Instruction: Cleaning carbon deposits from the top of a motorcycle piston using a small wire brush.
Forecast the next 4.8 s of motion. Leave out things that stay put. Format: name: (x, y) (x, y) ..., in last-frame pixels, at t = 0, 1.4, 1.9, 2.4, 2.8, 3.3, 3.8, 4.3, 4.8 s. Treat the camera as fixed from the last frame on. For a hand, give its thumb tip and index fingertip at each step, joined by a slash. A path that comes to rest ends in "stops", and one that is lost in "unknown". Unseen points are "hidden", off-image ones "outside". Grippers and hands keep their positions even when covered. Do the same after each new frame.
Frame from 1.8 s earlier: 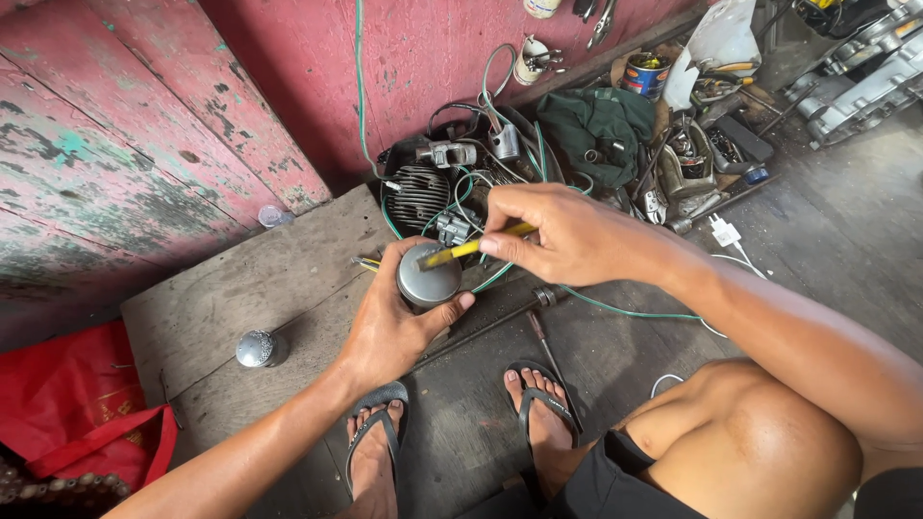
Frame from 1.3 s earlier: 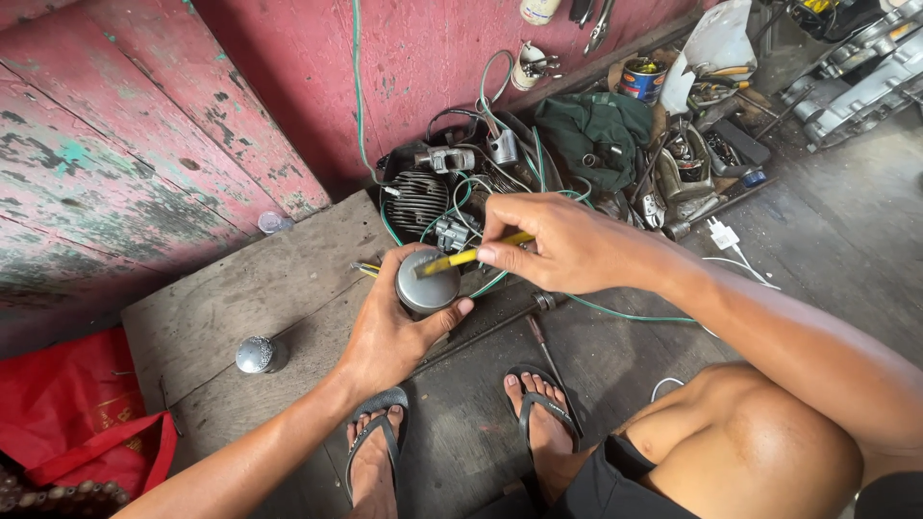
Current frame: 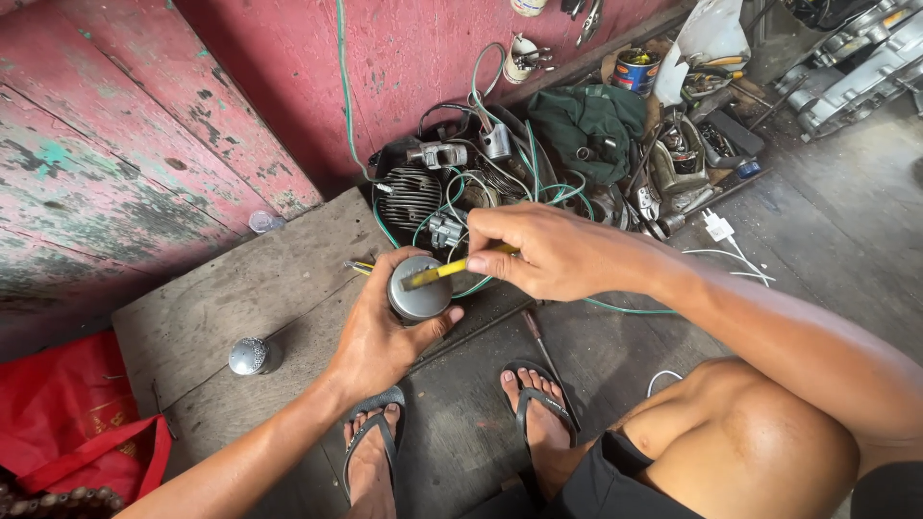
large silver piston: (420, 290) (429, 290) (425, 289) (428, 290) (436, 283) (446, 266) (421, 272) (398, 270) (411, 266)
yellow-handled wire brush: (464, 265) (469, 248) (470, 251) (471, 240) (484, 240) (494, 222) (471, 240) (452, 217) (474, 221)
left hand: (461, 318)/(426, 256) (468, 320)/(435, 261) (469, 316)/(434, 258) (469, 316)/(434, 258) (478, 310)/(442, 251) (491, 292)/(461, 241) (466, 297)/(428, 238) (436, 297)/(398, 236) (450, 293)/(417, 241)
right hand: (476, 251)/(478, 265) (479, 239)/(484, 252) (481, 245)/(489, 252) (485, 235)/(492, 241) (498, 236)/(508, 238) (500, 225)/(519, 224) (478, 244)/(495, 242) (455, 217)/(472, 213) (483, 226)/(477, 218)

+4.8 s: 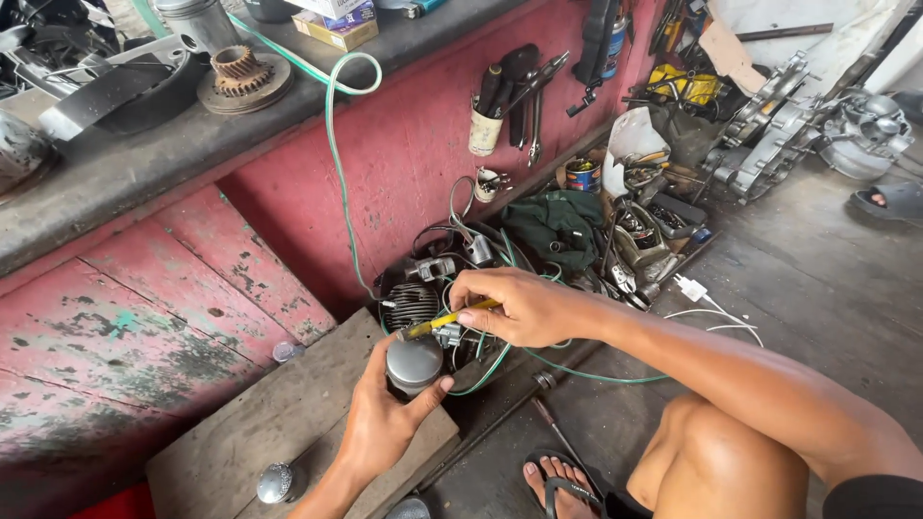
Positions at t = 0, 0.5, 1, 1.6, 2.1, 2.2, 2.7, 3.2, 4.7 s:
large silver piston: (414, 362) (421, 357) (419, 365) (417, 371) (427, 372) (431, 375) (435, 375) (421, 383) (442, 384)
yellow-handled wire brush: (457, 316) (454, 317) (454, 317) (450, 313) (458, 323) (461, 324) (463, 333) (441, 353) (474, 344)
left hand: (449, 379)/(417, 341) (452, 378)/(421, 327) (453, 386)/(425, 338) (449, 392)/(415, 342) (459, 392)/(429, 347) (464, 394)/(432, 346) (466, 397)/(437, 348) (454, 402)/(423, 353) (473, 405)/(446, 358)
right hand: (464, 318)/(460, 314) (461, 320)/(457, 314) (460, 319)/(455, 317) (455, 317)/(454, 308) (460, 329)/(462, 324) (464, 327)/(466, 322) (468, 338)/(471, 330) (447, 355)/(453, 347) (479, 345)/(479, 343)

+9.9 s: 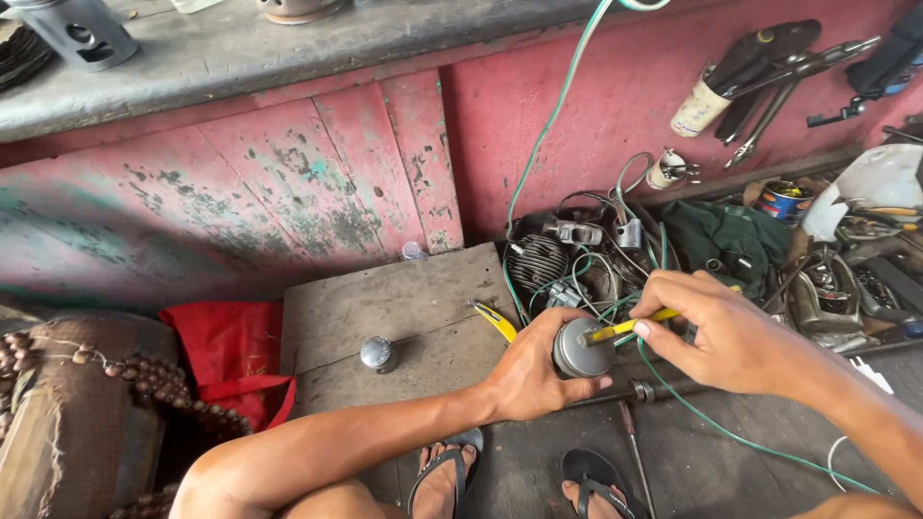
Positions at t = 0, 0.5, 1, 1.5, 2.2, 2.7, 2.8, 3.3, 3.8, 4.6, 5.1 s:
yellow-handled wire brush: (645, 321) (653, 310) (647, 321) (654, 311) (653, 312) (653, 320) (656, 312) (648, 323) (659, 311) (665, 303) (666, 304)
right hand: (642, 328)/(645, 327) (656, 317)/(659, 316) (645, 328)/(648, 327) (659, 317)/(661, 317) (658, 319)/(662, 319) (649, 327)/(656, 330) (656, 319)/(662, 320) (644, 330)/(651, 332) (657, 318)/(663, 318) (665, 312)/(669, 311) (665, 312)/(668, 311)

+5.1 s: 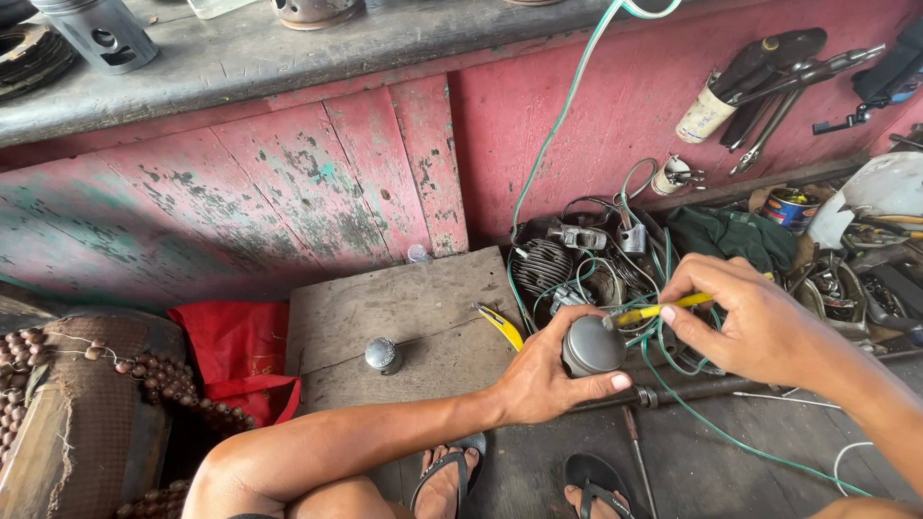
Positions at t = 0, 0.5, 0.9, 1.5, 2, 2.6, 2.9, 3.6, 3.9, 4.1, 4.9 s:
large silver piston: (593, 347) (577, 336) (593, 344) (589, 328) (578, 334) (576, 337) (570, 340) (569, 333) (589, 340) (589, 339) (586, 353)
yellow-handled wire brush: (671, 306) (679, 289) (670, 298) (650, 296) (653, 303) (651, 304) (648, 299) (648, 294) (648, 301) (641, 303) (642, 317)
left hand: (622, 381)/(603, 322) (600, 334)/(589, 311) (614, 354)/(604, 318) (624, 366)/(586, 295) (574, 329)/(595, 302) (566, 327)/(595, 315) (561, 323)/(593, 314) (543, 304)/(599, 320) (560, 302)/(616, 327) (566, 320)/(619, 313) (584, 334)/(608, 343)
right hand: (670, 314)/(673, 313) (670, 294)/(669, 294) (663, 299)/(654, 297) (654, 303)/(626, 270) (654, 317)/(623, 286) (650, 318)/(622, 288) (653, 313)/(624, 284) (655, 309)/(627, 280) (641, 322)/(616, 287) (637, 328)/(613, 299) (618, 336)/(596, 304)

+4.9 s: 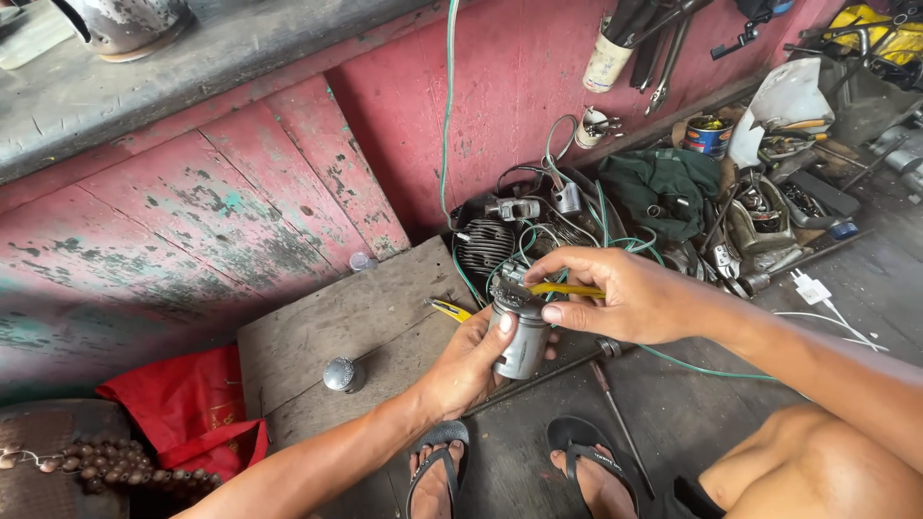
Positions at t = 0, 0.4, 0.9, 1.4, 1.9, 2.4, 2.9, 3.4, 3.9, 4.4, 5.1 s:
large silver piston: (521, 334) (524, 345) (522, 343) (523, 325) (509, 314) (514, 319) (517, 323) (523, 329) (531, 333) stops
yellow-handled wire brush: (562, 288) (559, 298) (559, 300) (561, 294) (570, 268) (571, 299) (580, 286) (585, 269) (581, 292) stops
left hand: (513, 318)/(542, 318) (531, 327)/(547, 329) (545, 336)/(547, 327) (552, 354)/(522, 307) (544, 345)/(507, 266) (549, 353)/(516, 275) (553, 366)/(518, 275) (555, 371)/(525, 289) (564, 380)/(535, 287) (562, 374)/(536, 299) (567, 379)/(543, 304)
right hand: (542, 313)/(519, 284) (544, 333)/(517, 286) (552, 339)/(517, 288) (563, 338)/(510, 275) (570, 277)/(565, 266) (573, 306)/(575, 304) (579, 295)/(583, 288) (586, 280)/(590, 270) (581, 305)/(582, 290) (582, 306)/(590, 297) (577, 304)/(591, 297)

